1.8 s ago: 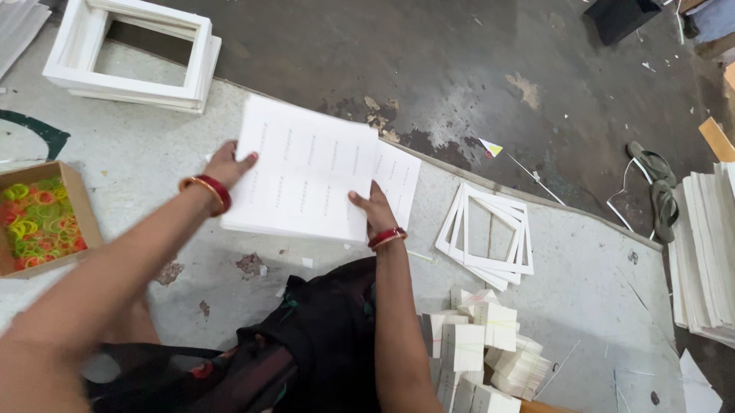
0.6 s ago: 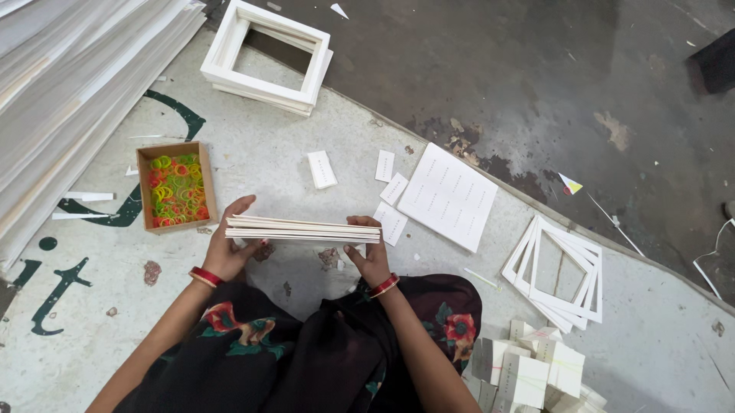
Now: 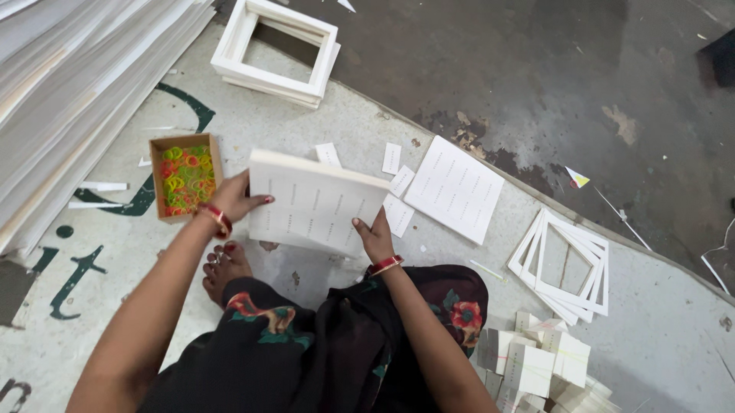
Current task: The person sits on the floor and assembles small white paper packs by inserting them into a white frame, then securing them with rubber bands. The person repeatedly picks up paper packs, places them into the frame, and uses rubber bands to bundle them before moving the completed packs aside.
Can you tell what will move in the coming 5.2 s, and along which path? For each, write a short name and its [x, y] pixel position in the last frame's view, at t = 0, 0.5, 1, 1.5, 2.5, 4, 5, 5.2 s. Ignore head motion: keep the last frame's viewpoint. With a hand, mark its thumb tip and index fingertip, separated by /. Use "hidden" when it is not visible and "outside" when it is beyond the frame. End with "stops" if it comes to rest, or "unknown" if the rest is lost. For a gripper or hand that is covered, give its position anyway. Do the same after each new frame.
stack of die-cut white card sheets: [316, 204] [297, 245] [303, 248] [308, 254] [309, 256] [311, 251] [304, 247] [304, 246]
left hand: [277, 198]/[268, 174] [272, 229]/[268, 216] [273, 184]/[265, 204] [271, 179]/[273, 212] [276, 180]/[279, 209] [276, 194]/[261, 191] [292, 187]/[287, 215] [290, 186]/[286, 213]
right hand: [354, 217]/[367, 194] [325, 249]/[326, 241] [315, 202]/[322, 198] [293, 191]/[301, 212] [275, 212]/[288, 218] [316, 199]/[325, 223] [302, 193]/[311, 212] [301, 191]/[310, 212]

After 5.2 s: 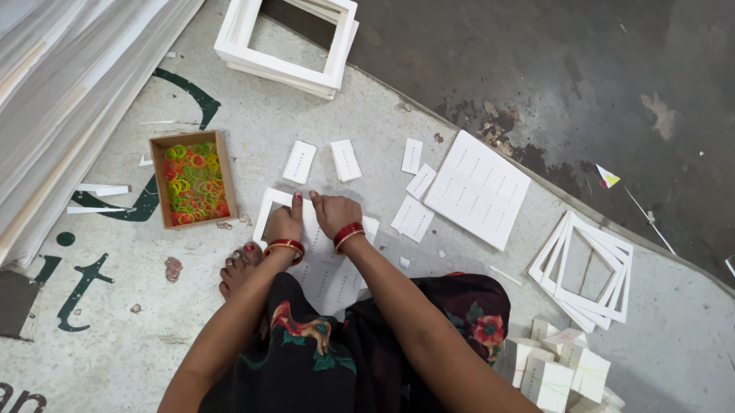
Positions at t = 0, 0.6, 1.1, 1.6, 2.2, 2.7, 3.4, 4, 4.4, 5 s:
left hand: [300, 187]/[296, 213] [291, 187]/[295, 219] [317, 221]/[306, 215] [314, 219]/[296, 213] [315, 222]/[296, 213] [311, 222]/[295, 207] [316, 226]/[306, 219] [316, 223]/[306, 209] [312, 225]/[297, 207] [318, 223]/[310, 209]
right hand: [312, 193]/[321, 213] [326, 203]/[334, 221] [318, 221]/[328, 214] [323, 226]/[334, 212] [324, 227]/[339, 214] [322, 224]/[331, 208] [290, 193]/[302, 207] [290, 190]/[306, 209] [313, 194]/[321, 204] [324, 226]/[332, 202]

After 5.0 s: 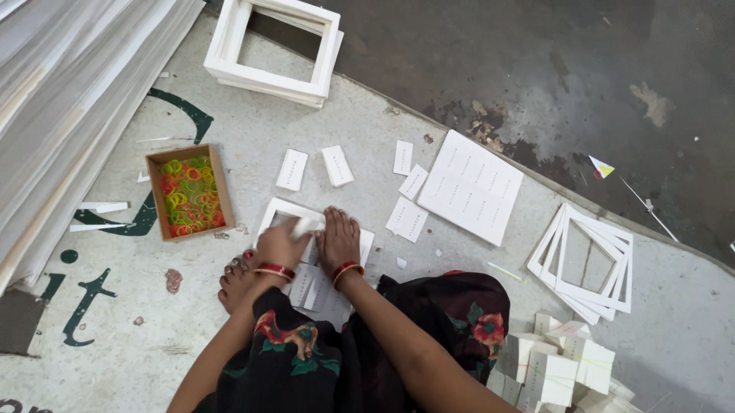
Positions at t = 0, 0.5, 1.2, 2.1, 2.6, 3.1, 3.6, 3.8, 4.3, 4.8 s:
thick uneven white card pack: [304, 227] [299, 230] [296, 232] [311, 232] [309, 232] [307, 243] [313, 239] [313, 237] [309, 231] [306, 218]
left hand: [313, 230]/[305, 217] [289, 212]/[282, 204] [292, 225]/[286, 214] [301, 231]/[295, 217] [289, 220]/[285, 199] [317, 236]/[316, 224] [332, 264]/[325, 230] [332, 258]/[327, 226] [317, 234]/[307, 211] [309, 214]/[305, 193]
right hand: [321, 233]/[328, 210] [321, 233]/[327, 209] [311, 236]/[318, 218] [318, 235]/[331, 224] [321, 219]/[324, 208] [319, 238]/[327, 204] [321, 304]/[294, 248] [313, 291]/[302, 239] [307, 245]/[328, 193] [314, 231]/[315, 208]

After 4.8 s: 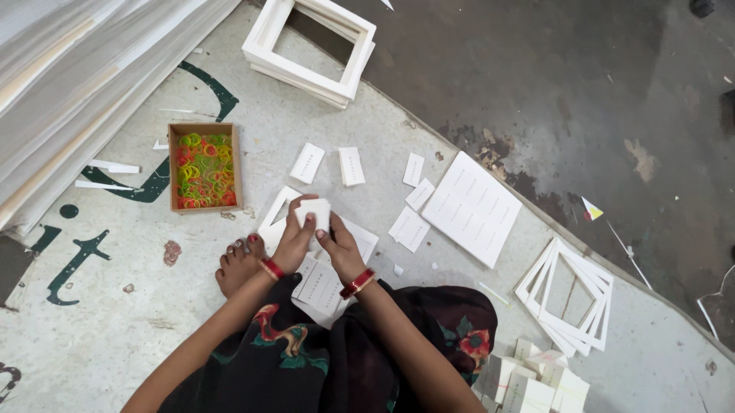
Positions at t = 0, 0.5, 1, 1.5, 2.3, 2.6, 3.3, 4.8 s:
thick uneven white card pack: [314, 215] [387, 190] stops
small white card pack: hidden hidden hidden hidden hidden [312, 239] [286, 212] [362, 207]
left hand: [318, 211]/[316, 190] [291, 241]/[283, 219] [294, 224]/[293, 221] [320, 240]/[295, 221] [319, 239]/[309, 231] [319, 241]/[314, 235] [284, 215]/[275, 207] [345, 244]/[324, 241]
right hand: [318, 229]/[321, 207] [385, 185]/[396, 181] [397, 223]/[411, 213] [375, 253]/[384, 238] [320, 228]/[321, 205] [323, 230]/[314, 206] [325, 226]/[323, 202] [365, 234]/[371, 225]

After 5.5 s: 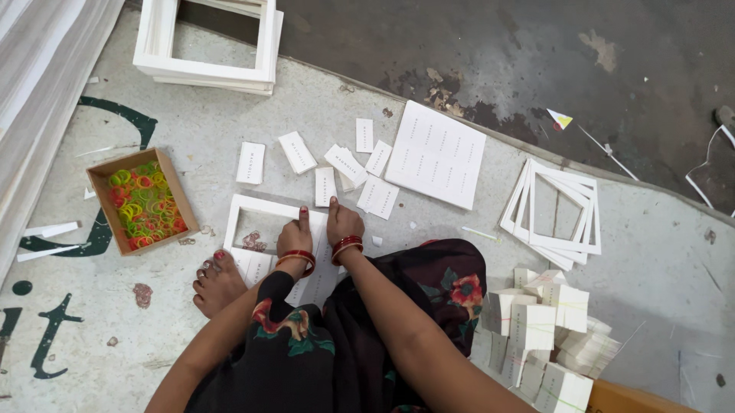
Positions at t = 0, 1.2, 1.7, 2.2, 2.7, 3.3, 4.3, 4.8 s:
small white card pack: hidden [301, 210] [325, 184] [325, 185] [325, 185] [325, 185] [325, 185] hidden
small white card pack: hidden hidden hidden hidden hidden hidden [323, 227] [331, 179]
left hand: [306, 201]/[307, 232] [285, 175]/[300, 197] [324, 229]/[315, 225] [335, 226]/[320, 224] [328, 213]/[322, 220] [312, 205]/[322, 220] [318, 262]/[317, 240] [322, 266]/[322, 242]
right hand: [333, 195]/[332, 217] [310, 221]/[312, 211] [327, 184]/[335, 181] [345, 220]/[351, 217] [331, 198]/[333, 217] [343, 197]/[344, 205] [331, 237]/[334, 223] [334, 179]/[344, 177]

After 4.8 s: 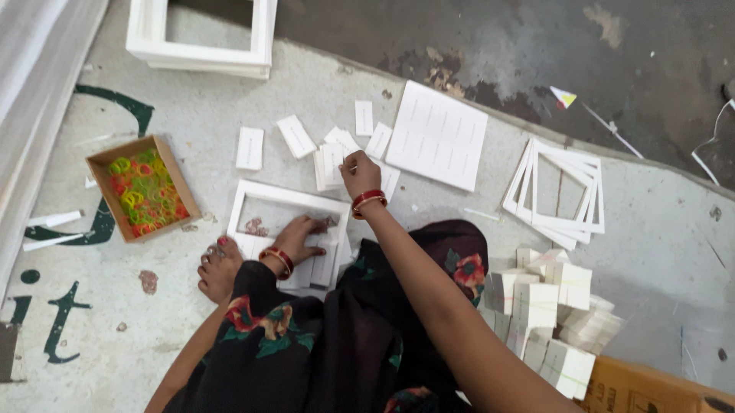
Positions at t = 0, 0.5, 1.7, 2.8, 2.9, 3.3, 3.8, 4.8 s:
small white card pack: hidden [322, 252] [316, 219] [369, 210] [373, 201] [382, 187] stops
loose white card: hidden hidden hidden [338, 245] [338, 245] [338, 245] [345, 249] [371, 227]
left hand: [326, 251]/[325, 227] [324, 263]/[321, 238] [296, 221]/[294, 211] [309, 219]/[310, 203] [294, 219]/[293, 204] [277, 241]/[273, 227] [325, 247]/[326, 230] [300, 244]/[291, 216]
right hand: [336, 164]/[345, 161] [336, 248]/[348, 234] [327, 233]/[333, 223] [373, 215]/[373, 202] [373, 210]/[379, 197] [385, 188]/[390, 179] [354, 244]/[359, 243] [372, 222]/[382, 210]

